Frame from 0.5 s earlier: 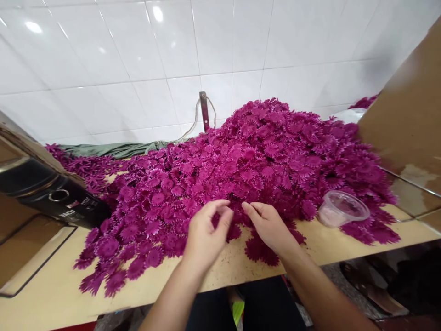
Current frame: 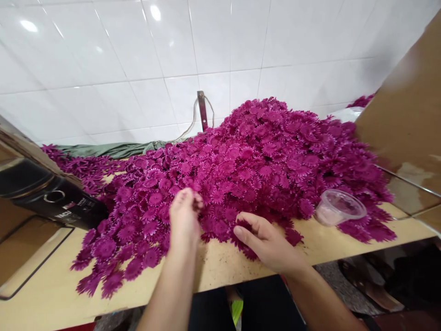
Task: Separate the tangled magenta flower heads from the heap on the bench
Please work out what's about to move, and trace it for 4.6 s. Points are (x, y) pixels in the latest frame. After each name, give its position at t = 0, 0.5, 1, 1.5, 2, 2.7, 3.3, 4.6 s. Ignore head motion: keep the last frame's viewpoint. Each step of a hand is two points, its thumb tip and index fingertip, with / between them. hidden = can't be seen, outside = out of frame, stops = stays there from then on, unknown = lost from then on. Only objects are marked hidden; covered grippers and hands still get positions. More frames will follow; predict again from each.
small bunch of magenta flower heads: (243, 227) (238, 211) (243, 224) (237, 215) (232, 220) (234, 222) (231, 217) (231, 215)
magenta flower head: hidden hidden hidden hidden hidden (281, 161) (233, 215) hidden
left hand: (195, 190)/(195, 194) (233, 216)/(232, 205) (200, 193)/(203, 199) (236, 219)/(235, 211) (235, 214)/(231, 217) (240, 223)/(235, 218) (227, 205)/(224, 224) (235, 214)/(229, 229)
right hand: (232, 225)/(237, 234) (239, 210)/(242, 222) (236, 223)/(247, 236) (240, 207)/(248, 223) (238, 215)/(240, 207) (278, 170)/(283, 157) (225, 223)/(222, 212) (233, 208)/(231, 212)

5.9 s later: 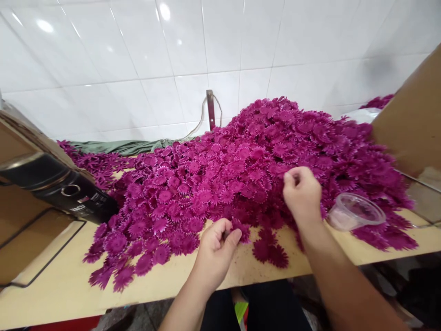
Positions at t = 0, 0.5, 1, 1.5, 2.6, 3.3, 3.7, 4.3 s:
small bunch of magenta flower heads: (239, 231) (233, 218) (234, 216) (236, 214) (249, 212) (248, 215) (266, 216) hidden
left hand: (241, 222)/(230, 234) (231, 213)/(229, 217) (238, 213)/(233, 220) (229, 211)/(222, 231) (244, 217)/(246, 210) (247, 220)/(249, 214) (218, 194)/(211, 203) (182, 184)/(189, 181)
right hand: (283, 177)/(280, 179) (268, 190)/(264, 187) (245, 210)/(242, 204) (246, 202)/(248, 205) (246, 217)/(241, 207) (248, 213)/(248, 208) (256, 210)/(252, 204) (288, 196)/(286, 184)

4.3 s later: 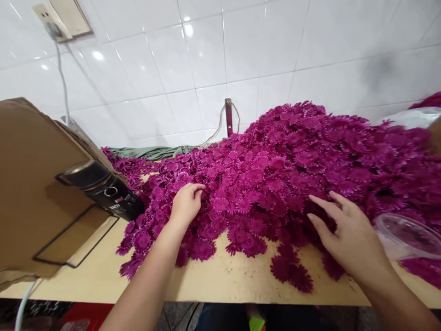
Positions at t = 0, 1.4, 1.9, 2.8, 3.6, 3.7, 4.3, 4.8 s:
small stack of magenta flower heads: hidden (264, 207) (259, 220) (278, 223) (266, 219) (265, 220) (268, 222) (263, 220)
left hand: (200, 192)/(206, 189) (257, 205)/(262, 203) (265, 222)/(269, 210) (223, 196)/(222, 185) (257, 217)/(267, 215) (249, 210)/(257, 209) (268, 228)/(273, 222) (254, 218)/(257, 219)
right hand: (311, 212)/(309, 198) (258, 209)/(256, 213) (263, 207)/(266, 224) (272, 221)/(268, 215) (265, 222)/(264, 212) (265, 223)/(264, 215) (270, 212)/(268, 213) (265, 229)/(262, 212)

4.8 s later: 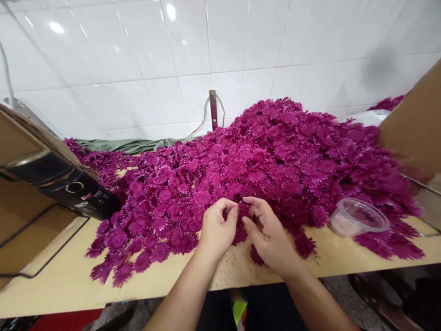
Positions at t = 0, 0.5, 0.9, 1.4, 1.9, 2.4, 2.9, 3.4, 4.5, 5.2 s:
small stack of magenta flower heads: (243, 210) (250, 236) (241, 213) (231, 213) (255, 211) (271, 199) (250, 208) (258, 204) (240, 209) (244, 220)
magenta flower head: hidden (188, 185) (235, 211) hidden hidden hidden hidden hidden hidden hidden
left hand: (235, 208)/(238, 209) (197, 185)/(198, 185) (238, 207)/(240, 207) (240, 210)/(231, 220) (224, 201)/(225, 218) (231, 205)/(231, 205) (231, 201)/(227, 200) (213, 194)/(211, 194) (240, 215)/(240, 203) (195, 191)/(198, 189)
right hand: (245, 218)/(243, 201) (253, 235)/(246, 220) (246, 212)/(242, 206) (238, 218)/(236, 208) (248, 205)/(249, 209) (267, 197)/(260, 187) (246, 214)/(244, 186) (250, 208)/(245, 200) (245, 200)/(249, 212) (239, 215)/(249, 229)

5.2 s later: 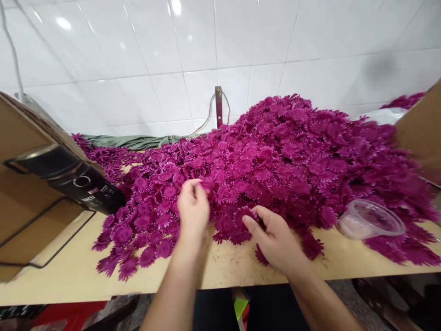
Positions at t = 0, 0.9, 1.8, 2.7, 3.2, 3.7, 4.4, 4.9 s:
small stack of magenta flower heads: (251, 219) (247, 212) (267, 210) (261, 210) (263, 225) (259, 212) (251, 222) (250, 210)
magenta flower head: (204, 188) (244, 209) hidden hidden hidden hidden hidden hidden
left hand: (200, 188)/(204, 186) (240, 203)/(248, 210) (271, 214)/(273, 203) (256, 202)/(253, 215) (269, 219)/(260, 223) (258, 202)/(248, 220) (254, 211)/(245, 222) (257, 204)/(244, 221)
right hand: (245, 214)/(255, 228) (246, 213)/(247, 224) (271, 199)/(272, 215) (260, 211)/(260, 206) (301, 156)/(301, 157) (256, 212)/(254, 204) (306, 143)/(303, 145) (252, 207)/(248, 205)

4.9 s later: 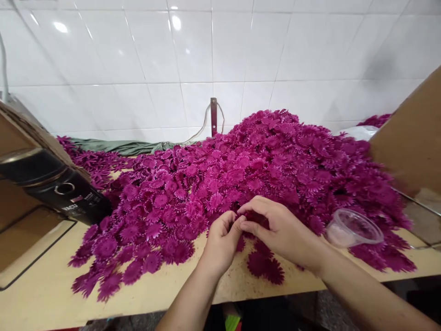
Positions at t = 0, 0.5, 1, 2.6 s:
small stack of magenta flower heads: (243, 221) (250, 234) (243, 226) (239, 231)
left hand: (249, 215)/(237, 231) (253, 227)/(248, 233) (249, 221)/(238, 235) (241, 227)/(236, 215)
right hand: (245, 218)/(241, 215) (291, 158)/(296, 143) (247, 223)/(241, 225) (284, 178)/(288, 162)

